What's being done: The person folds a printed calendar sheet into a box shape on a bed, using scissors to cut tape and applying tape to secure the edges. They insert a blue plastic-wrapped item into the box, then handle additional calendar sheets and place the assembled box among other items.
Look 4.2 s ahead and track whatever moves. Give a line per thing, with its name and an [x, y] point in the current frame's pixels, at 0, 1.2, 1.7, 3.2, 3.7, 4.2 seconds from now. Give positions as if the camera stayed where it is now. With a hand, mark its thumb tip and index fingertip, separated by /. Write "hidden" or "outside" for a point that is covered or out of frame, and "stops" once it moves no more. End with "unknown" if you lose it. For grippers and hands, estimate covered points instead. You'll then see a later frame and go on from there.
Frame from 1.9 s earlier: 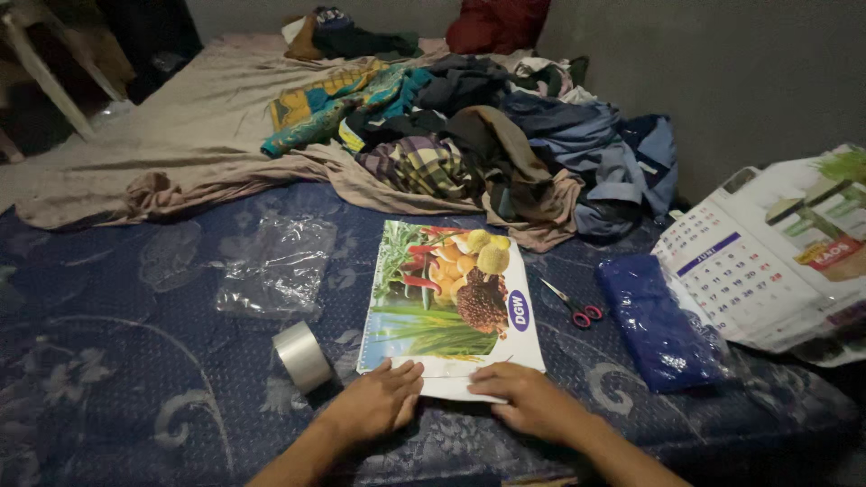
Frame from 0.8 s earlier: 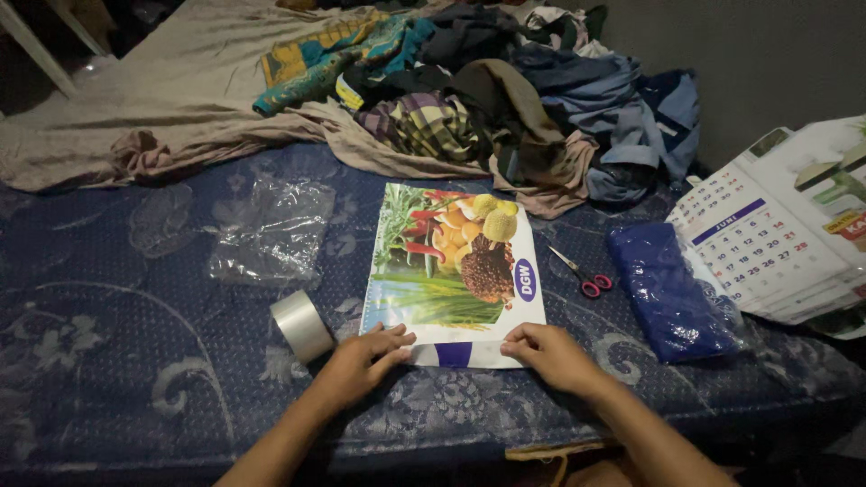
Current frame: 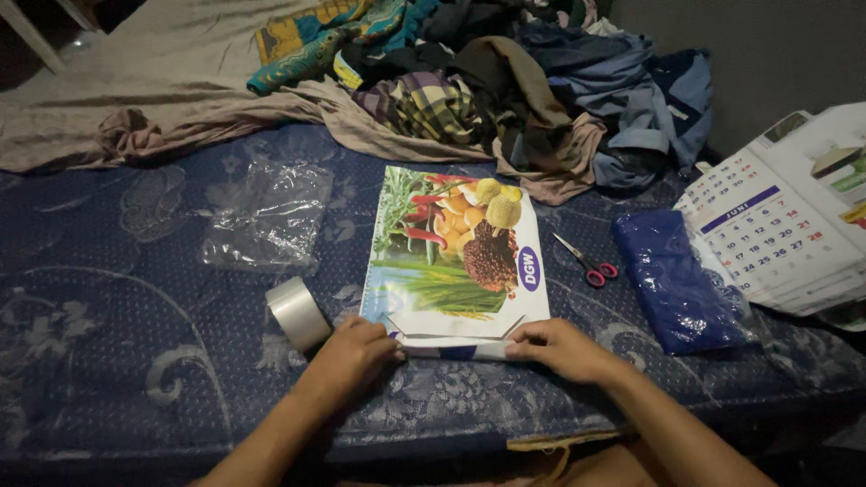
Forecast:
folded calendar sheet with vegetable print: [456, 260] [457, 264] [447, 262] [432, 263] [439, 268] [445, 277]
left hand: [397, 359]/[398, 352] [431, 372]/[430, 333] [420, 361]/[426, 318] [386, 355]/[391, 336] [380, 352]/[387, 330] [454, 389]/[423, 334]
right hand: [510, 354]/[506, 354] [436, 368]/[438, 358] [479, 369]/[490, 322] [509, 351]/[492, 320] [496, 341]/[486, 310] [458, 345]/[454, 301]

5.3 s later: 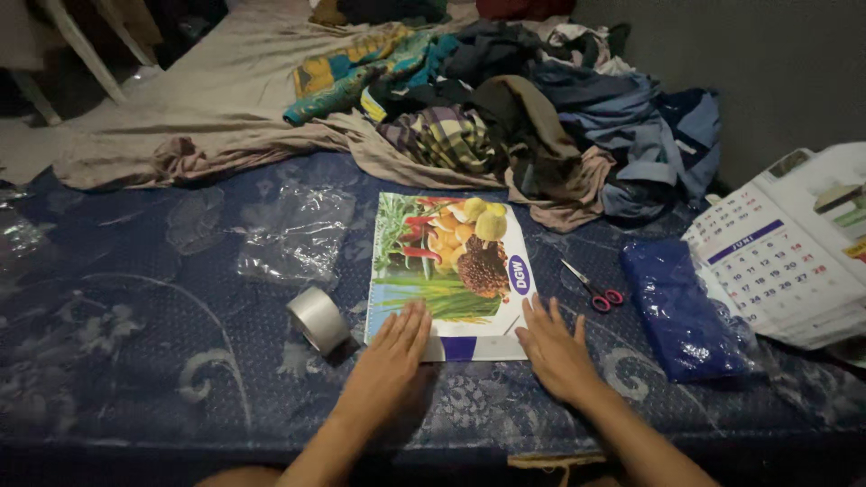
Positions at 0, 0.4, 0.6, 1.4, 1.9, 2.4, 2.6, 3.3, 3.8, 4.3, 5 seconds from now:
folded calendar sheet with vegetable print: [452, 275] [409, 349] stops
roll of clear tape: [318, 321] [320, 328] [319, 325] [356, 367] [337, 381] [297, 390] [312, 389] [276, 393] [268, 400] [273, 402] [265, 415]
red-handled scissors: [595, 289] [595, 289] [595, 289] [595, 289] [595, 289] [595, 289] [595, 289] [572, 308] [582, 313] [421, 319] [344, 330]
left hand: [425, 360]/[427, 308] [337, 373]/[297, 282] [340, 361]/[297, 289] [350, 347]/[347, 327] [325, 338]/[327, 326] [271, 295]/[278, 282] [279, 295]/[283, 284] [284, 294]/[283, 288] [261, 304]/[269, 291] [273, 301]/[278, 288] [284, 311]/[287, 300]
right hand: [521, 335]/[529, 301] [517, 333]/[522, 304] [491, 336]/[501, 299] [382, 373]/[384, 343] [366, 392]/[365, 372] [329, 422]/[332, 398] [338, 416]/[331, 398] [580, 327]/[576, 315] [597, 334]/[598, 319] [444, 347]/[417, 301] [375, 339]/[342, 314]

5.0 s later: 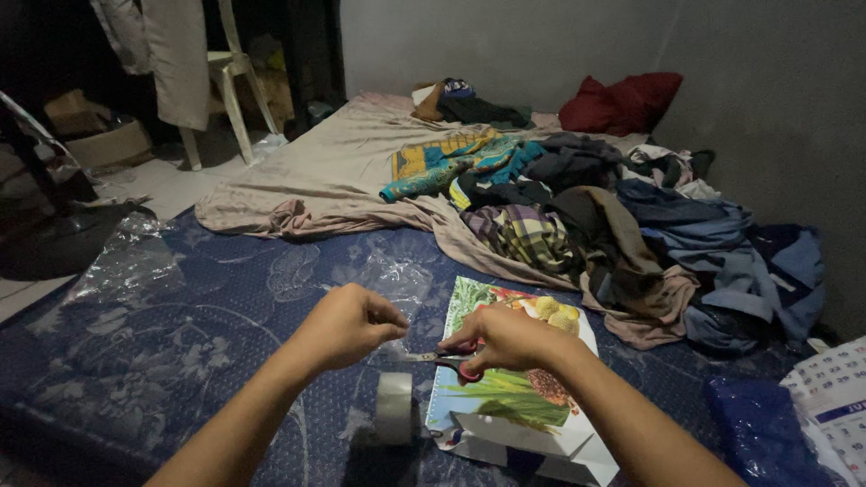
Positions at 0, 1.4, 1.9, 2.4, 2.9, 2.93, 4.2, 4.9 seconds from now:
roll of clear tape: [395, 409] [379, 391] [369, 394] [386, 391] [387, 387] [390, 388] [405, 403] [405, 403]
red-handled scissors: [449, 360] [428, 354] [433, 357] [439, 355] [438, 350] [437, 349] [471, 318] [641, 403]
left hand: [401, 334]/[402, 326] [379, 324]/[386, 318] [379, 319]/[381, 314] [378, 313]/[378, 308] [382, 319]/[383, 313] [383, 320]/[384, 313] [390, 296]/[391, 291] [489, 364]/[489, 356]
right hand: [467, 378]/[440, 350] [445, 373]/[423, 348] [441, 370]/[422, 350] [456, 386]/[438, 340] [455, 372]/[426, 338] [453, 372]/[424, 337] [483, 347]/[470, 310] [509, 447]/[511, 443]

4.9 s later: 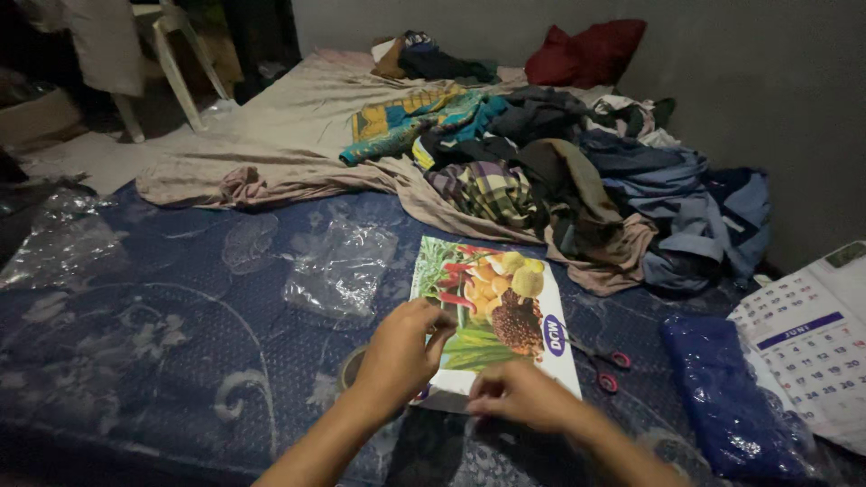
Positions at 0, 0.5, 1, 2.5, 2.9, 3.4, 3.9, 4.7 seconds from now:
roll of clear tape: [357, 371] [357, 371] [357, 371] [357, 371] [357, 377] [357, 384] [356, 391] [351, 376]
red-handled scissors: [595, 361] [595, 361] [595, 361] [595, 361] [595, 361] [590, 350] [597, 355] [365, 364]
left hand: [450, 332]/[451, 324] [458, 373]/[465, 359] [458, 387]/[468, 368] [456, 422]/[445, 399] [401, 400]/[418, 370] [409, 403]/[399, 398] [368, 375]/[362, 366] [334, 333]/[333, 333]
right hand: [478, 409]/[481, 404] [474, 348]/[463, 380] [478, 367]/[470, 381] [456, 385]/[480, 381] [509, 347]/[512, 347] [599, 345]/[601, 330] [609, 379]/[616, 352] [359, 367]/[368, 351]

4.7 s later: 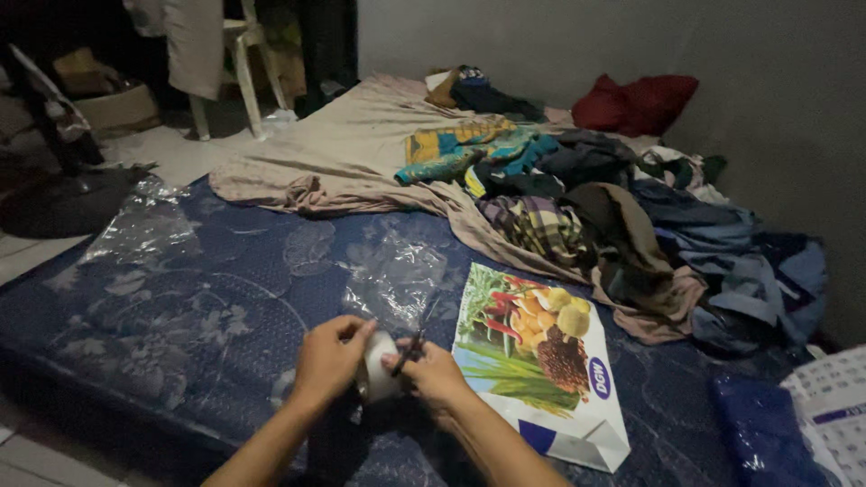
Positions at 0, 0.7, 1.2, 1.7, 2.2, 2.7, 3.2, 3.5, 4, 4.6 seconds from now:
folded calendar sheet with vegetable print: [534, 361] [534, 361] [534, 361] [534, 361] [534, 361] [534, 361] [534, 361] [534, 361] [534, 361] [541, 336]
roll of clear tape: [380, 368] [376, 398] [372, 396] [376, 398] [370, 391] stops
red-handled scissors: [407, 352] [403, 400] [442, 341] [407, 346] [409, 341] [399, 338] [625, 369] [645, 415] [652, 390] [652, 390]
left hand: [370, 324]/[367, 325] [362, 315]/[361, 313] [367, 325]/[366, 318] [370, 329]/[364, 326] [369, 326]/[366, 323] [366, 315]/[363, 313] [421, 314]/[416, 308] [521, 370]/[511, 364] [570, 410]/[580, 400] [544, 441]/[550, 399]
right hand: [387, 361]/[395, 349] [407, 424]/[392, 390] [465, 364]/[443, 328] [429, 359]/[398, 338] [434, 344]/[406, 338] [420, 348]/[394, 337] [631, 384]/[627, 369] [655, 440]/[651, 429] [574, 388]/[562, 404] [574, 390]/[567, 393]

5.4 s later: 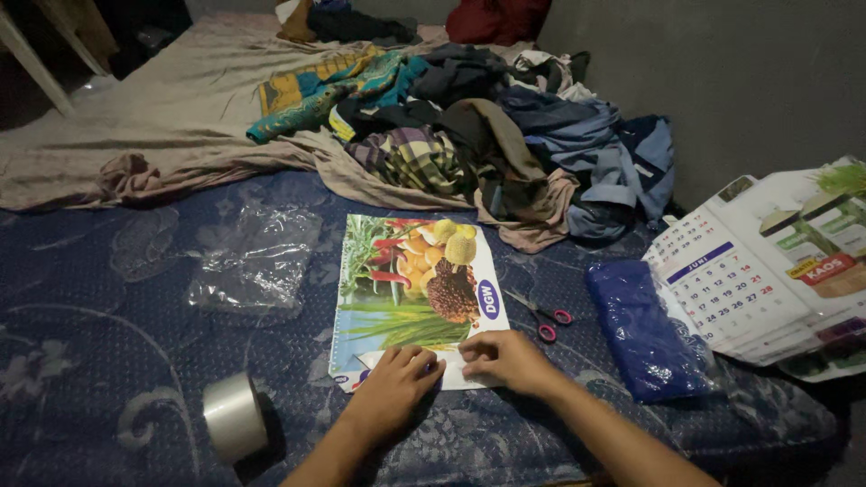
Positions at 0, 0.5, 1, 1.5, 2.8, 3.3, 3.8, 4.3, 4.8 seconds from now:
folded calendar sheet with vegetable print: [419, 300] [421, 301] [420, 299] [407, 301] [433, 306] [399, 290] [403, 291] [398, 302] [402, 300]
blue plastic-wrapped item: [647, 330] [647, 330] [647, 330] [647, 330] [647, 330] [647, 330] [647, 330] [619, 350] [602, 338]
left hand: [425, 395]/[442, 362] [445, 399]/[455, 379] [472, 405]/[460, 375] [475, 404]/[447, 343] [481, 346]/[474, 324] [409, 294]/[421, 275] [401, 297]/[410, 279] [413, 313]/[410, 309] [425, 311]/[425, 298]
right hand: [469, 373]/[465, 352] [471, 372]/[487, 317] [474, 351]/[482, 342] [477, 296]/[476, 300] [518, 307]/[522, 296] [477, 366]/[459, 324] [448, 353]/[440, 339] [606, 331]/[651, 339] [595, 319]/[610, 305]

